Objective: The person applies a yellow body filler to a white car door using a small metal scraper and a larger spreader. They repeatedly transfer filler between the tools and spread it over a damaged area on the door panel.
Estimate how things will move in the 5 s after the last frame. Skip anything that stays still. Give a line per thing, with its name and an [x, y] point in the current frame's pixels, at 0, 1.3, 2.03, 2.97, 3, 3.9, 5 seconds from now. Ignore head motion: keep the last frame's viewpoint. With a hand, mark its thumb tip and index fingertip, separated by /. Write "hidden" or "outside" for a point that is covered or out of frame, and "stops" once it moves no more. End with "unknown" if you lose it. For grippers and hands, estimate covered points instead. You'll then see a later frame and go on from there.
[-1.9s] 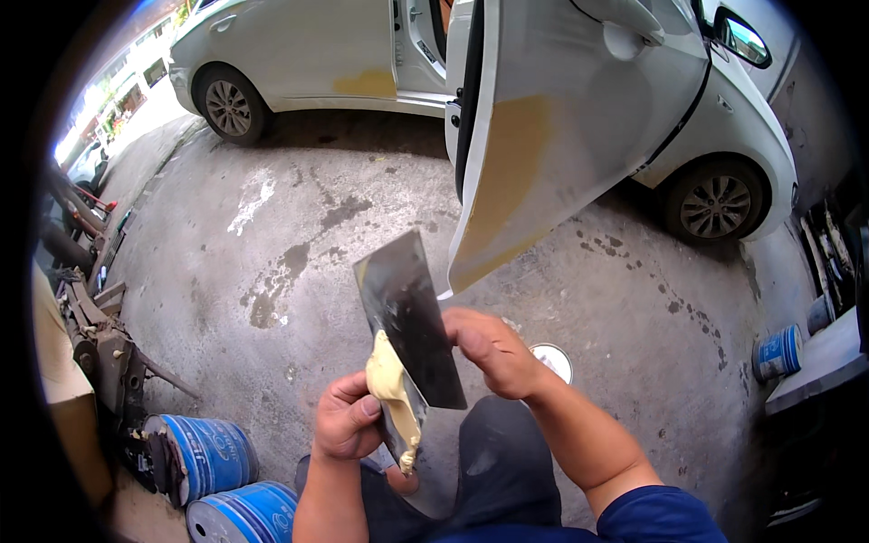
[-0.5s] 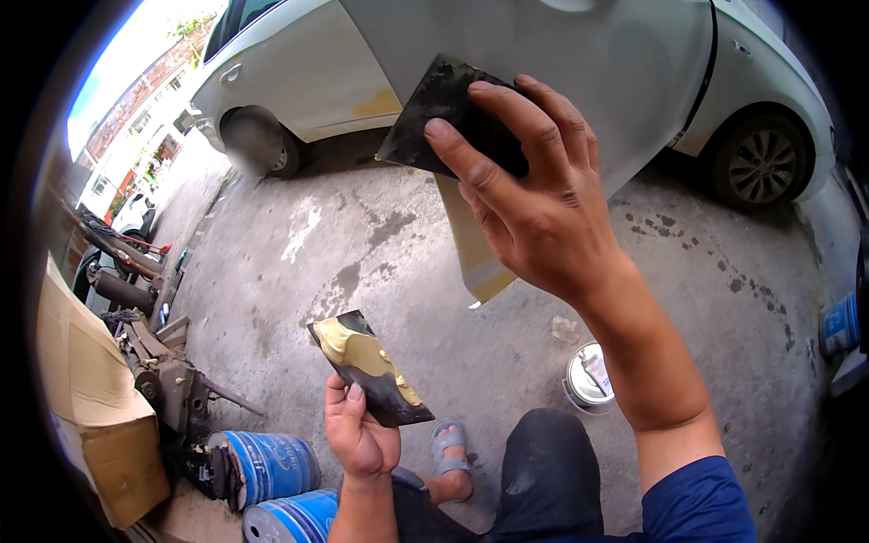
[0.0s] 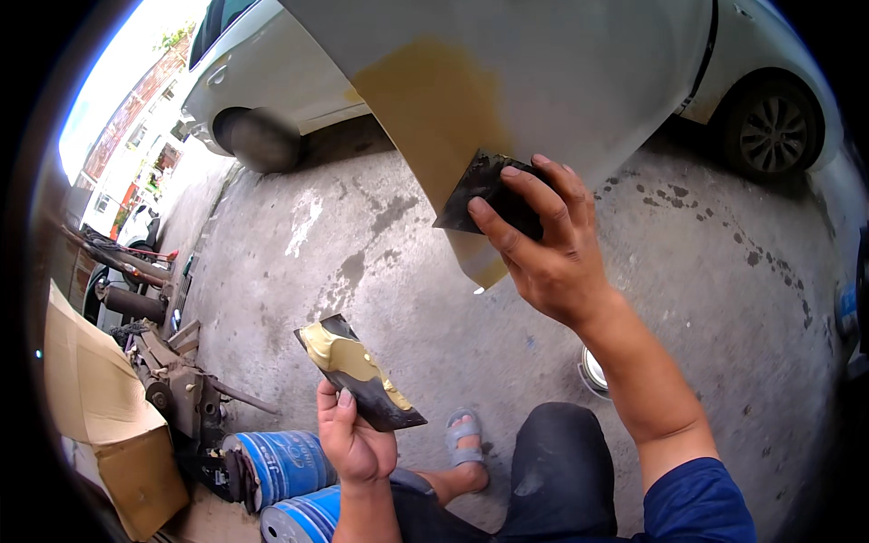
dark metal spreader plate for yellow filler: [358, 372] [382, 358] [374, 368] [385, 359] [383, 359] [370, 352] hidden
small dark metal scraper: [489, 197] [517, 217] [501, 230] [523, 222] [521, 206] [477, 349] [453, 254]
left hand: [347, 396]/[338, 368] [376, 388]/[360, 357] [368, 397]/[352, 367] [378, 385]/[365, 357] [377, 386]/[364, 357] [366, 376]/[356, 351] unknown
right hand: [512, 235]/[480, 211] [521, 269]/[517, 207] [506, 263]/[491, 226] [508, 263]/[529, 201] [504, 254]/[526, 191] [497, 379]/[481, 336] [489, 296]/[477, 264]

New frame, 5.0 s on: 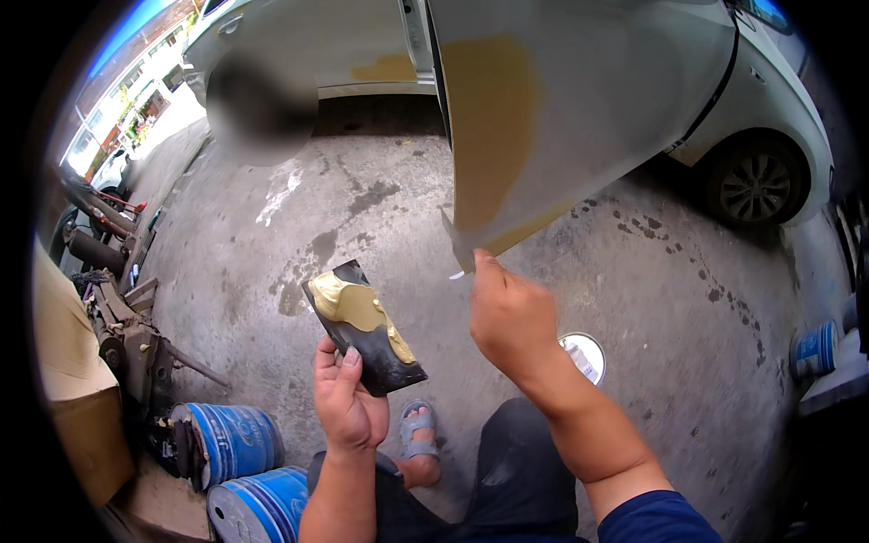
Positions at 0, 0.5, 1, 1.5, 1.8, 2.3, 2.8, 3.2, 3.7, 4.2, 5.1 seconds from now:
dark metal spreader plate for yellow filler: hidden [372, 328] [364, 334] [368, 328] [389, 327] [407, 320] [360, 304] [404, 267] [415, 265] [412, 266] [412, 274]
small dark metal scraper: [458, 242] [454, 368] [537, 141] [515, 294] [469, 331] [465, 325] [513, 304] [488, 270] [477, 272] [477, 277] [488, 268]
right hand: [485, 287]/[479, 254] [464, 393]/[452, 357] [522, 193]/[547, 138] [504, 328]/[513, 284] [475, 377]/[469, 339] [471, 376]/[466, 335] [506, 333]/[509, 303] [478, 302]/[481, 271] [468, 303]/[468, 275] [468, 306]/[467, 277] [478, 301]/[479, 270]

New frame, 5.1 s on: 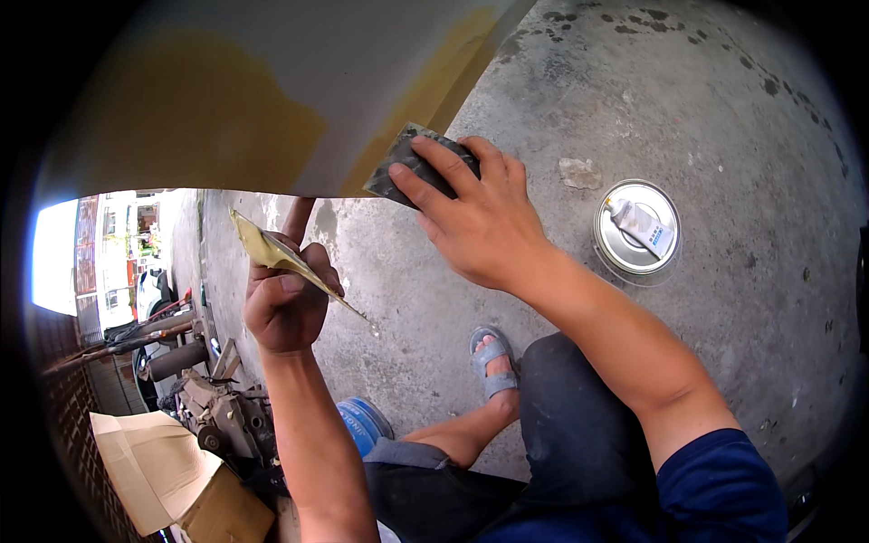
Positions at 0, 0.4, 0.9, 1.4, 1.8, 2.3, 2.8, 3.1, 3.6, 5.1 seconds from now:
dark metal spreader plate for yellow filler: [291, 262] [290, 262] [290, 260] [286, 268] [282, 269] [324, 288] [287, 284] [283, 263] [292, 271] [331, 330]
small dark metal scraper: [418, 168] [439, 186] [437, 177] [426, 186] [422, 184] [419, 319] [387, 187] [391, 184] [458, 183] [457, 239]
left hand: [292, 281]/[294, 239] [291, 283]/[291, 238] [292, 282]/[290, 235] [286, 282]/[288, 239] [282, 280]/[285, 240] [353, 341]/[313, 291] [295, 310]/[272, 242] [290, 286]/[284, 240] [301, 300]/[283, 244] [341, 347]/[322, 313]
right hand: [435, 218]/[402, 181] [449, 223]/[421, 193] [446, 218]/[418, 190] [432, 218]/[408, 197] [431, 217]/[406, 195] [455, 362]/[415, 313] [411, 230]/[372, 196] [419, 224]/[374, 194] [469, 225]/[444, 190] [472, 282]/[450, 234]

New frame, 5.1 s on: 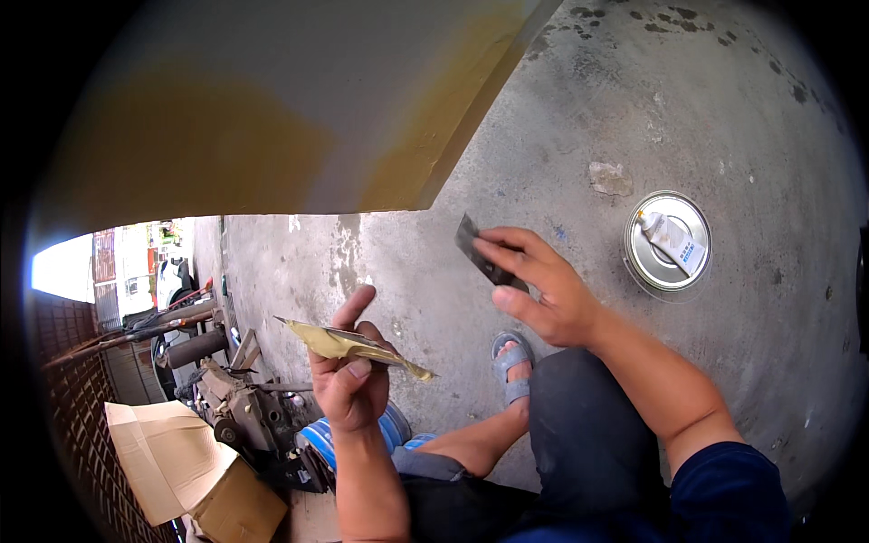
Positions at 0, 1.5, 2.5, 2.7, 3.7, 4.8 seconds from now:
dark metal spreader plate for yellow filler: [353, 346] [313, 349] [310, 350] [310, 350] [334, 343] [350, 338]
small dark metal scraper: [486, 254] [392, 258] [348, 214] [389, 211] [477, 331] [485, 226]
left hand: [363, 363]/[344, 329] [327, 393]/[288, 350] [319, 397]/[295, 356] [320, 399]/[296, 357] [340, 386]/[317, 343] [354, 379]/[333, 338]
right hand: [500, 299]/[480, 248] [418, 323]/[373, 270] [413, 235]/[369, 214] [445, 233]/[409, 210] [499, 355]/[467, 319] [500, 270]/[473, 223]

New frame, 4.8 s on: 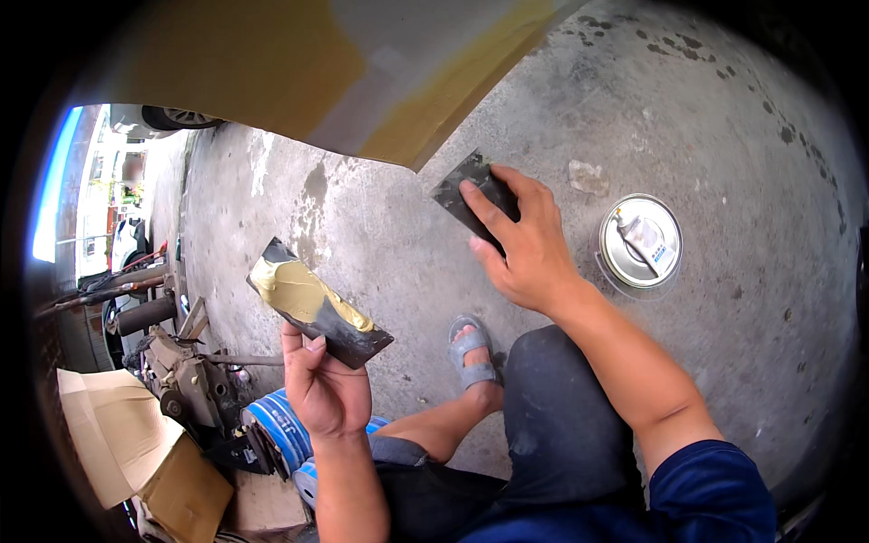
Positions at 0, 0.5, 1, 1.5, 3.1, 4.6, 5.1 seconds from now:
dark metal spreader plate for yellow filler: [318, 303] [312, 305] [313, 305] [302, 320] [289, 322] [224, 415] hidden
small dark metal scraper: [474, 198] [489, 192] [476, 146] [469, 143] [426, 176] [305, 471] hidden
left hand: [319, 348]/[298, 301] [311, 352]/[290, 301] [315, 350]/[294, 300] [302, 358]/[285, 312] [293, 367]/[275, 326] [221, 451]/[223, 372] unknown
right hand: [482, 245]/[464, 193] [486, 244]/[484, 180] [493, 191]/[471, 142] [460, 184]/[474, 130] [460, 201]/[432, 174] [238, 430]/[286, 390] unknown

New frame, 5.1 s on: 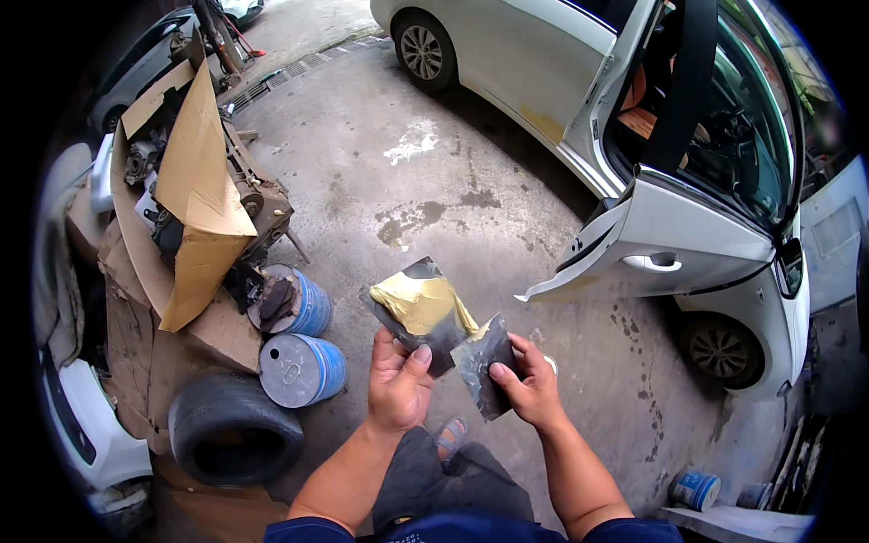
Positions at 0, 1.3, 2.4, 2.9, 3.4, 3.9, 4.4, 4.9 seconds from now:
dark metal spreader plate for yellow filler: [421, 312] [458, 348] outside outside outside outside outside outside
small dark metal scraper: [486, 365] [455, 445] outside outside outside outside outside outside
left hand: [427, 352]/[413, 308] [397, 410]/[421, 400] outside outside outside outside outside outside
right hand: [494, 367]/[502, 335] [461, 401]/[475, 374] outside outside/[455, 535] outside outside outside outside

